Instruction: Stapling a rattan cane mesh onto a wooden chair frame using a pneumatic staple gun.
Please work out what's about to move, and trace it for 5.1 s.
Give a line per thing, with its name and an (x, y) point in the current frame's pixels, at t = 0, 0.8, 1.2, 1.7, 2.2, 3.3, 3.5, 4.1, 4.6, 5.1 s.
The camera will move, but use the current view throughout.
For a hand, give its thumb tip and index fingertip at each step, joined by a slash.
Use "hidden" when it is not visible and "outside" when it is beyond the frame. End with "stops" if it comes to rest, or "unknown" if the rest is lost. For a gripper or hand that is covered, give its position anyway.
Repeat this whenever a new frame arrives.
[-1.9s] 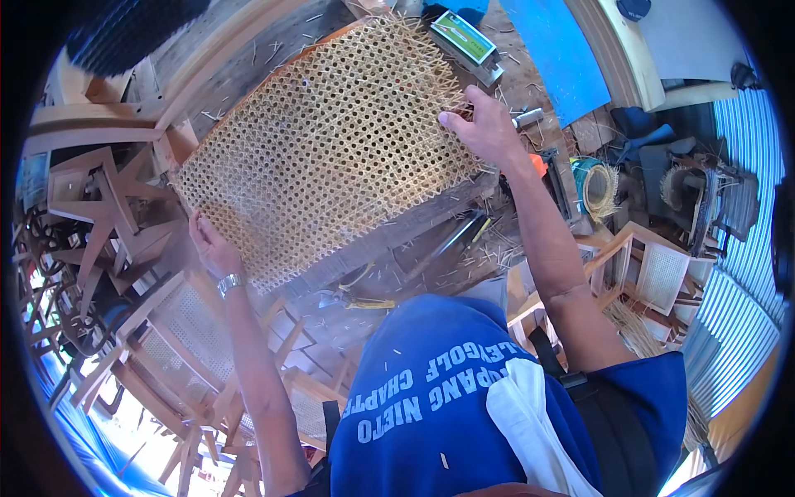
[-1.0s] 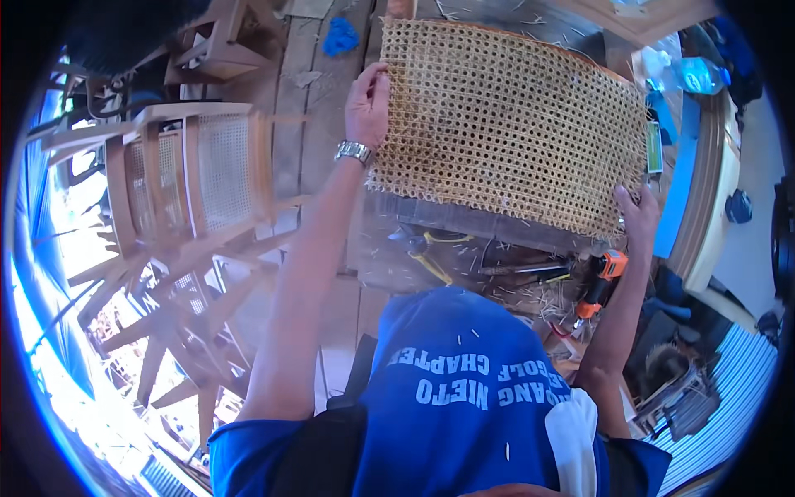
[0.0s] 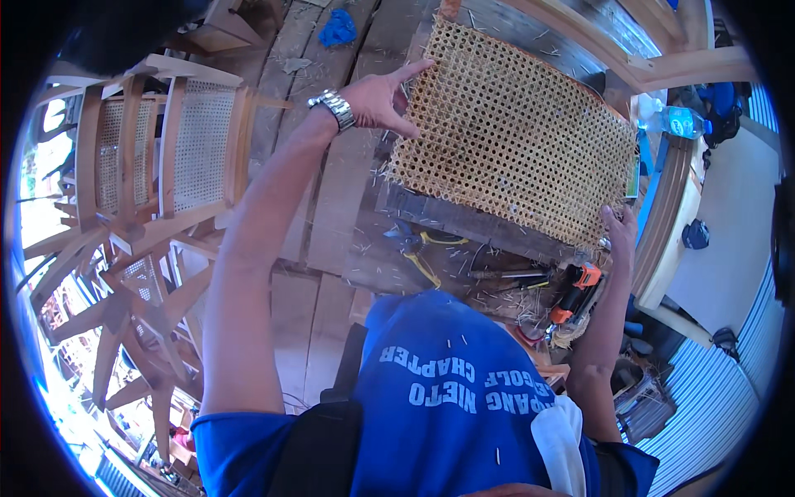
woven rattan cane mesh sheet: (522, 134) (522, 135) (522, 138) (521, 138) (522, 146) (534, 146) (540, 145) (538, 144) (535, 143) (530, 142)
left hand: (414, 127)/(427, 52) (409, 152)/(429, 62) (414, 152)/(427, 59) (408, 151)/(423, 60) (396, 144)/(410, 57) (372, 135)/(432, 70) (448, 125)/(476, 67) (599, 180)/(604, 137) (599, 174)/(612, 132) (597, 189)/(612, 130)
right hand: (605, 206)/(611, 201) (605, 210)/(612, 212) (604, 216)/(607, 212) (602, 213)/(603, 209) (591, 209)/(601, 213) (585, 206)/(590, 212) stops

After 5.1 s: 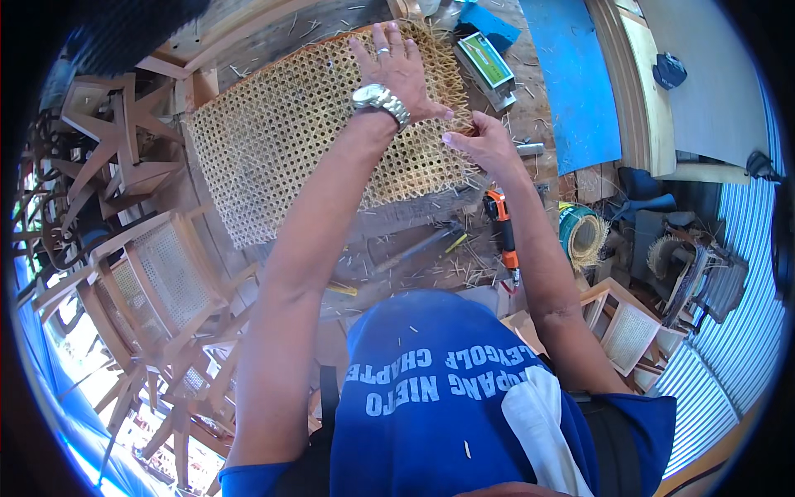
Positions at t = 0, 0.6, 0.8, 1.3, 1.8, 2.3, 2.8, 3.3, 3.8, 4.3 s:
orange pneumatic staple gun: (501, 221) (501, 221) (501, 221) (516, 209) (554, 208) (506, 179) (501, 171) (506, 179) (584, 61) (465, 18)
right hand: (444, 138)/(456, 134) (456, 151)/(491, 115) (522, 177)/(551, 161) (504, 237)/(519, 220) (545, 248)/(550, 237) (522, 217)/(521, 197) (521, 208)/(523, 194) (520, 219)/(520, 197) (588, 90)/(597, 81) (494, 41)/(495, 24)

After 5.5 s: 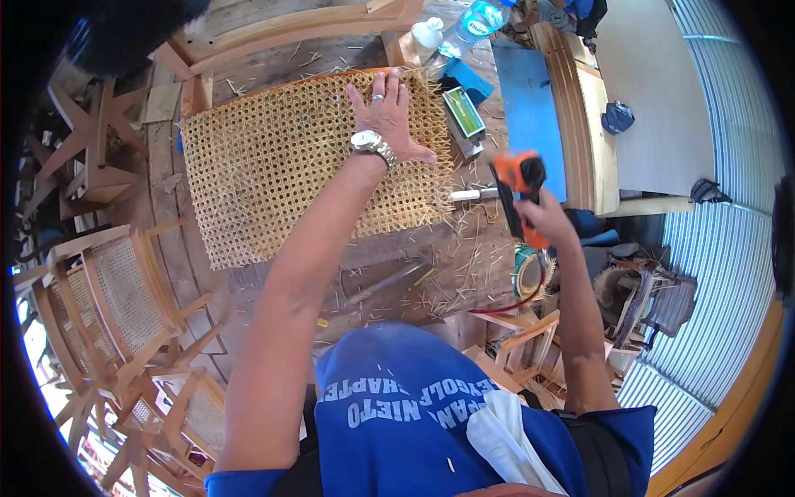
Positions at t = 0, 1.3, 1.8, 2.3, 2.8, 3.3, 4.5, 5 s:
woven rattan cane mesh sheet: (316, 162) (311, 161) (292, 165) (273, 168) (291, 165) (286, 171) (299, 170) (310, 167)
orange pneumatic staple gun: (522, 189) (461, 262) (461, 262) (461, 262) (461, 262) (461, 262) (489, 246) (482, 252)
left hand: (430, 157)/(401, 84) (213, 177)/(195, 183) (206, 184)/(207, 186) (218, 252)/(219, 247) (229, 239)/(229, 244) (227, 240)/(218, 242) (226, 246)/(226, 250) (209, 252)/(212, 248)
right hand: (515, 204)/(516, 196) (433, 161)/(455, 130) (277, 233)/(270, 198) (262, 245)/(258, 204) unknown

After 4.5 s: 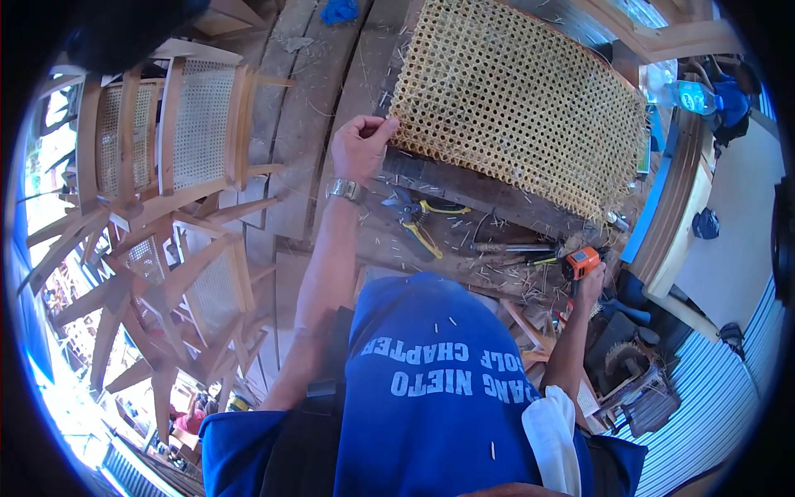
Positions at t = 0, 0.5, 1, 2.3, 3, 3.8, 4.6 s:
woven rattan cane mesh sheet: (522, 104) (526, 108) (527, 109) (529, 119) (528, 115) (531, 115) (519, 98)
orange pneumatic staple gun: (583, 266) (575, 267) (579, 270) (570, 270) (576, 269) (585, 276) (504, 170)
left hand: (395, 122)/(386, 125) (368, 116)/(367, 114) (416, 61)/(390, 57) (364, 102)/(358, 106) (384, 126)/(370, 126) (386, 126)/(377, 128) (405, 127)/(395, 129)
right hand: (598, 262)/(598, 266) (563, 290)/(580, 278) (567, 286)/(579, 279) (560, 287)/(574, 281) (564, 285)/(578, 279) (574, 293)/(585, 285) (498, 207)/(507, 177)

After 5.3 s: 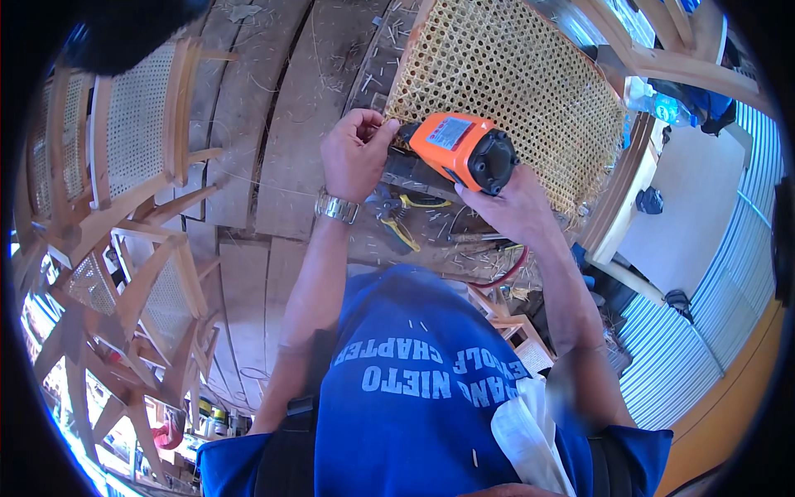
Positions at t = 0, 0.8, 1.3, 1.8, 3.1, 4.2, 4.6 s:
woven rattan cane mesh sheet: (512, 93) (507, 84) (518, 91) (516, 97) (531, 107) (522, 95) (518, 94)
orange pneumatic staple gun: (460, 152) (462, 147) (450, 137) (649, 258) (622, 230) (640, 224) (630, 213)
left hand: (393, 123)/(382, 124) (393, 126)/(385, 126) (392, 122)/(381, 117) (367, 30)/(354, 22) (524, 91)/(534, 58) outside (426, 22)/(395, 16)
right hand: (464, 196)/(463, 171) (462, 191)/(461, 166) (462, 181)/(463, 160) (640, 275)/(647, 266) (611, 232)/(613, 228) (631, 234)/(631, 235) (618, 229)/(620, 220)

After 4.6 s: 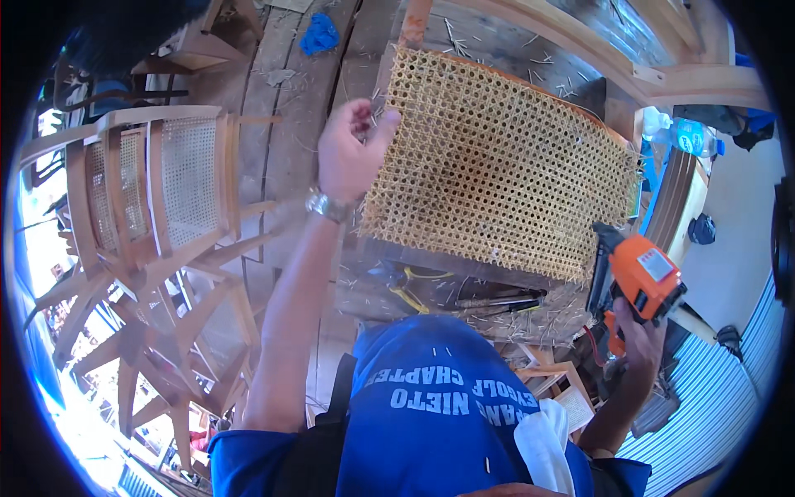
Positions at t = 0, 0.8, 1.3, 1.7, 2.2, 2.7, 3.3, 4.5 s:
woven rattan cane mesh sheet: (499, 168) (490, 166) (482, 169) (475, 166) (473, 164) (473, 165) (478, 174) (515, 180)
orange pneumatic staple gun: (638, 281) (564, 149) (509, 95) (489, 80) (476, 81) (461, 75) (565, 155) (599, 334)
left hand: (391, 115)/(371, 108) (412, 79)/(394, 69) (415, 63)/(403, 54) (416, 60)/(408, 56) (414, 58)/(408, 57) (415, 60)/(408, 58) (372, 54)/(361, 50) (499, 76)/(473, 54)
right hand: (619, 302)/(628, 288) (547, 186)/(561, 157) (493, 123)/(507, 112) (476, 105)/(492, 83) (465, 112)/(482, 85) (462, 112)/(470, 86) (554, 187)/(570, 168) (587, 338)/(588, 337)

